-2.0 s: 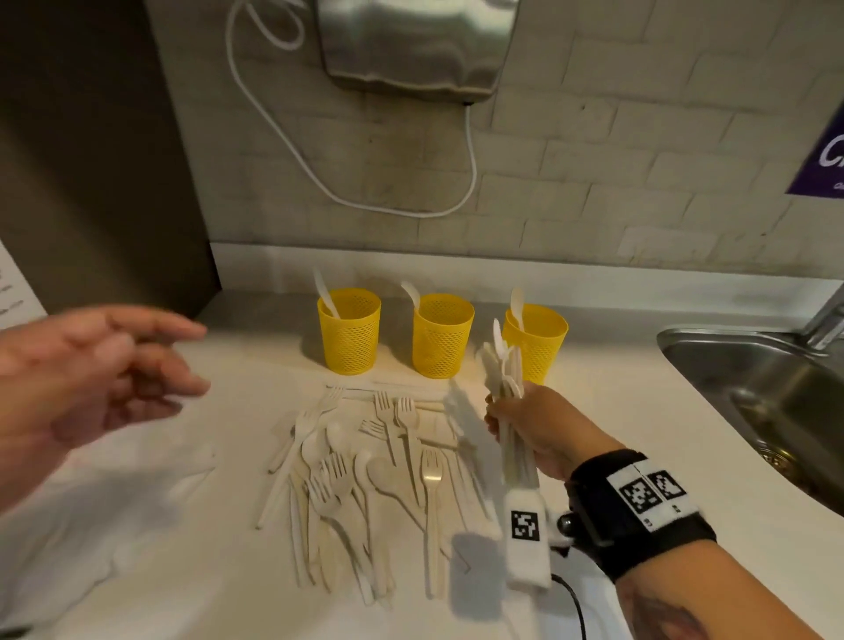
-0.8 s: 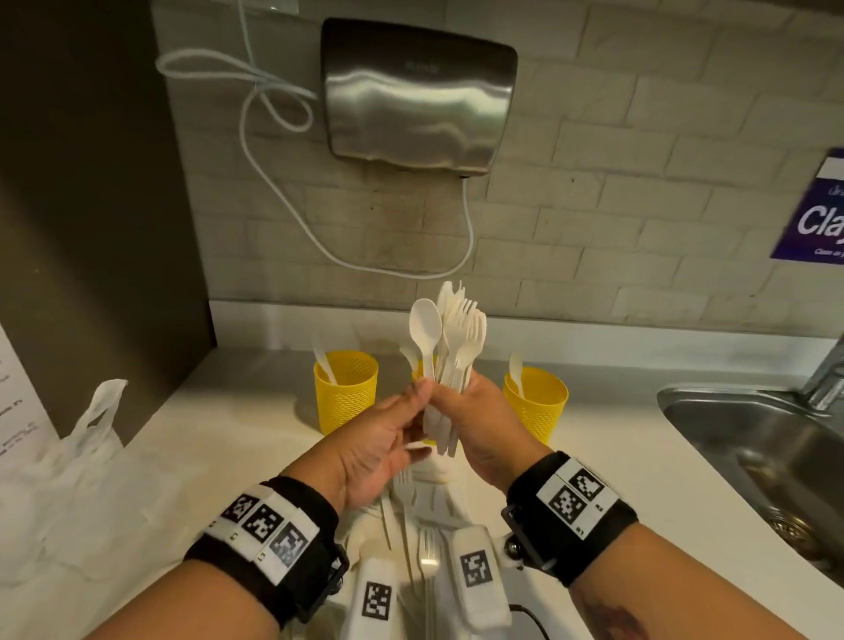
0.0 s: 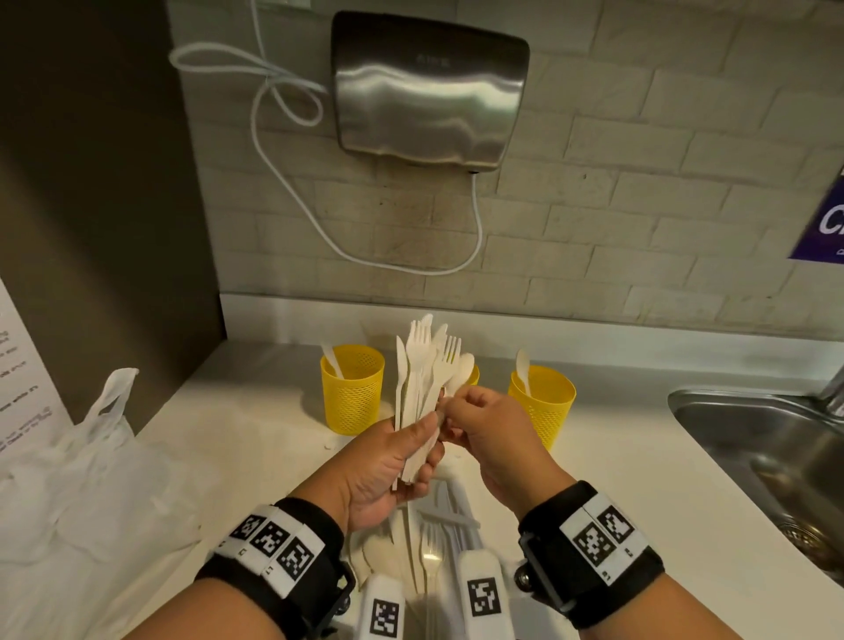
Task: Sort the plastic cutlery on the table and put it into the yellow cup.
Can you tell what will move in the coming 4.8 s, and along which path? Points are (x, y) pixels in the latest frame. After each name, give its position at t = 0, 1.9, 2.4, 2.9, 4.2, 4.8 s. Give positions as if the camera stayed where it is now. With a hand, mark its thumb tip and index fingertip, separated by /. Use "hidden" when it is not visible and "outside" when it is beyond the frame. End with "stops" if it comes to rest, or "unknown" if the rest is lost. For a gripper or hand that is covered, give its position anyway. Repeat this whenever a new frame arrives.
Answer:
bunch of white plastic cutlery: (426, 383) (416, 366) (420, 356) (430, 366) (411, 368) (308, 376)
white plastic fork: hidden hidden hidden hidden (432, 378) (477, 372)
left hand: (440, 411)/(453, 419) (424, 410)/(417, 399) (396, 386)/(429, 391) (419, 394)/(444, 398) (418, 401)/(431, 397) (331, 408)/(339, 417)
right hand: (440, 402)/(438, 417) (513, 355)/(557, 334) (402, 379)/(410, 379) (416, 390)/(425, 403) (480, 372)/(488, 354) (469, 362)/(467, 366)

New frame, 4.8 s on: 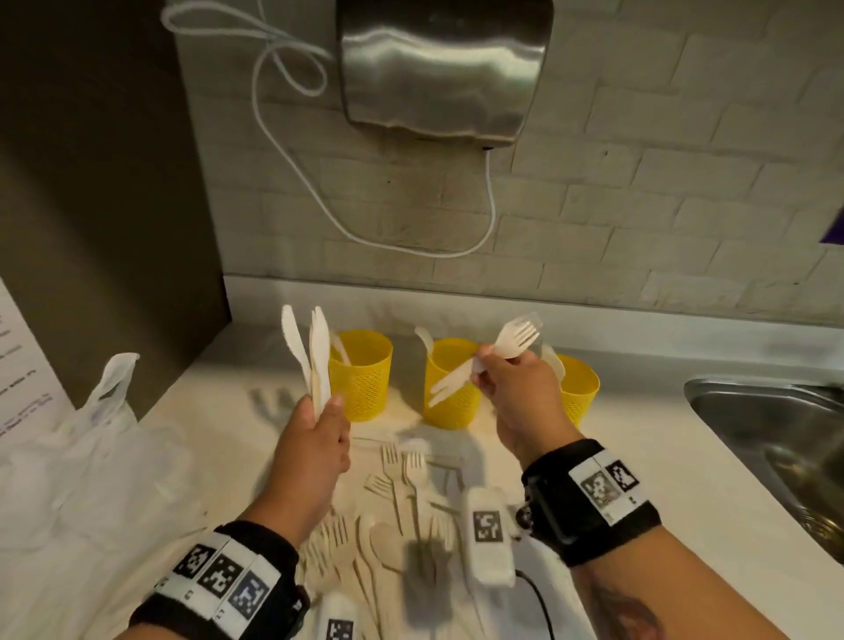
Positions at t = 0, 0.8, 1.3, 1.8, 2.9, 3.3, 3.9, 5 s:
bunch of white plastic cutlery: (314, 363) (398, 355) (413, 344) hidden (358, 339) stops
white plastic fork: (488, 359) (447, 342) stops
left hand: (337, 396)/(346, 406) (384, 390)/(410, 395) (400, 400)/(400, 388) unknown
right hand: (481, 350)/(480, 354) (383, 367)/(393, 389) (371, 372)/(373, 376) unknown

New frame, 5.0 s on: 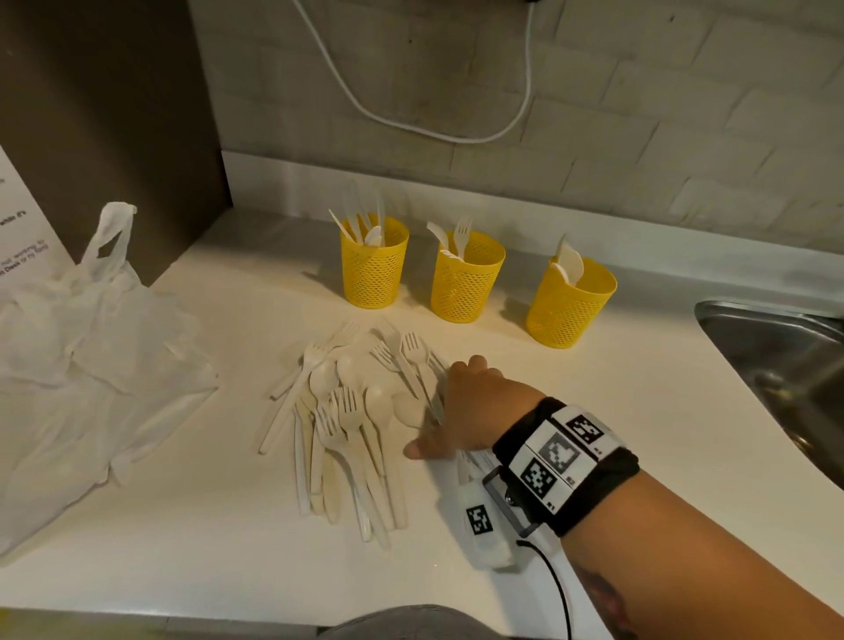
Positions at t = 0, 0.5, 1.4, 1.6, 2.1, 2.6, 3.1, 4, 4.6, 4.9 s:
bunch of white plastic forks and mixed cutlery: hidden hidden (523, 163) (499, 199) (489, 183) (478, 209) (413, 230) (405, 250) (422, 262) (418, 270)
white plastic knife: hidden hidden hidden hidden hidden hidden hidden (431, 237) (476, 228) (470, 223)

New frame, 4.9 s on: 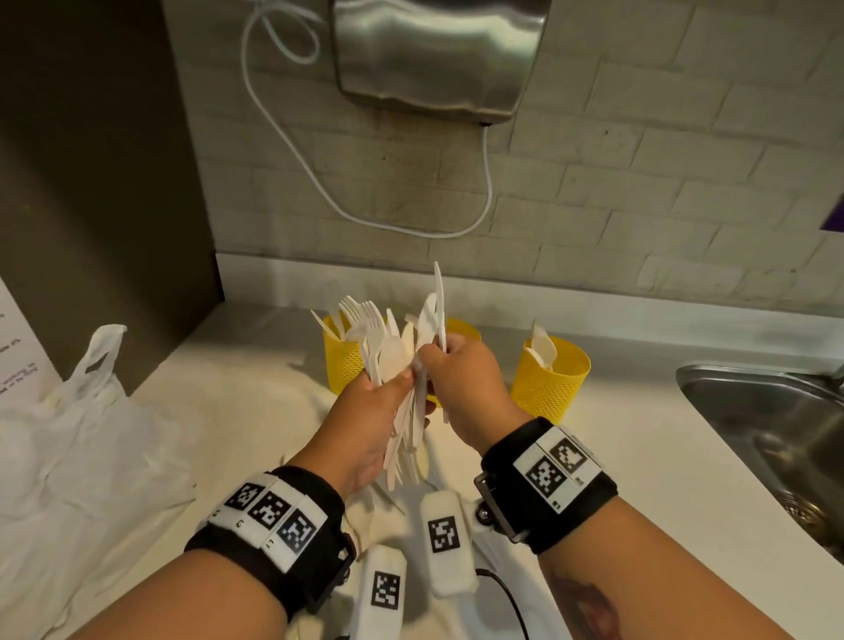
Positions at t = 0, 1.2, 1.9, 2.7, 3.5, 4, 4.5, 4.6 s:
bunch of white plastic forks and mixed cutlery: (393, 369) (309, 374) (342, 370) (370, 375) (304, 371) (321, 370) (369, 369) (378, 369)
white plastic knife: (439, 323) (365, 288) hidden hidden hidden hidden hidden hidden
white plastic knives: hidden hidden (365, 362) (415, 358) (375, 245) (355, 321) hidden hidden
white plastic spoons: hidden hidden hidden hidden hidden (334, 363) (398, 359) (424, 360)
left hand: (414, 364)/(428, 355) (339, 373)/(345, 367) (366, 373)/(373, 375) (396, 374)/(409, 384) (335, 364)/(338, 376) (350, 361)/(350, 363) (405, 376)/(410, 366) (413, 370)/(428, 369)
right hand: (425, 359)/(421, 368) (359, 293)/(359, 280) (382, 333)/(385, 339) (387, 346)/(380, 354) (388, 224)/(400, 202) (353, 293)/(374, 272) (400, 356)/(406, 363) (437, 340)/(425, 341)

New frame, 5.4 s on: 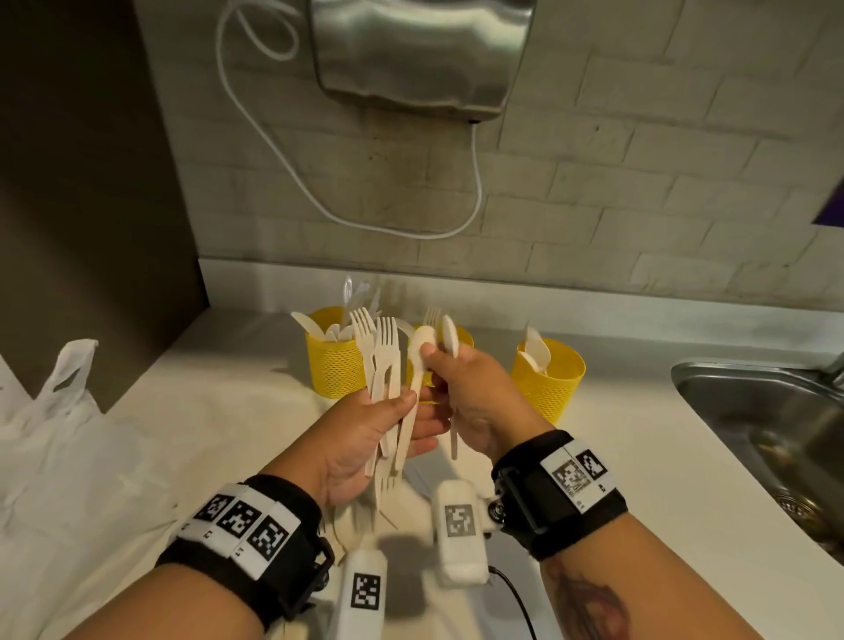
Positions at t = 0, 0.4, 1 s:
bunch of white plastic forks and mixed cutlery: (382, 383) (334, 346) (333, 340)
left hand: (417, 392)/(435, 388) (371, 339)/(389, 326) (359, 358)/(379, 367)
right hand: (424, 348)/(416, 357) (432, 342)/(437, 347) (439, 381)/(435, 383)

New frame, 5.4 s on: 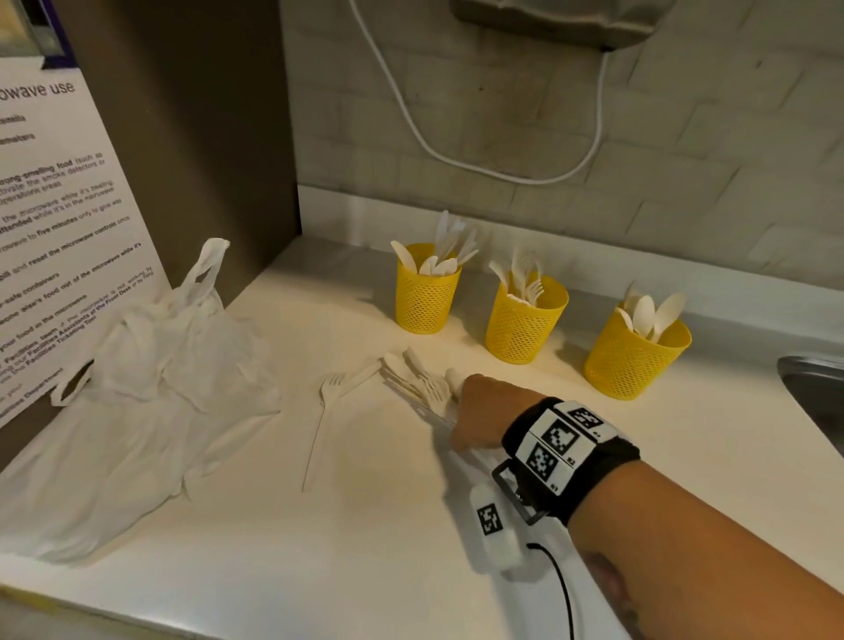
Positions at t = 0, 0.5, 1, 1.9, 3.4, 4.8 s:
bunch of white plastic spoons, forks and knives: hidden hidden hidden (474, 277) (506, 289) (468, 291)

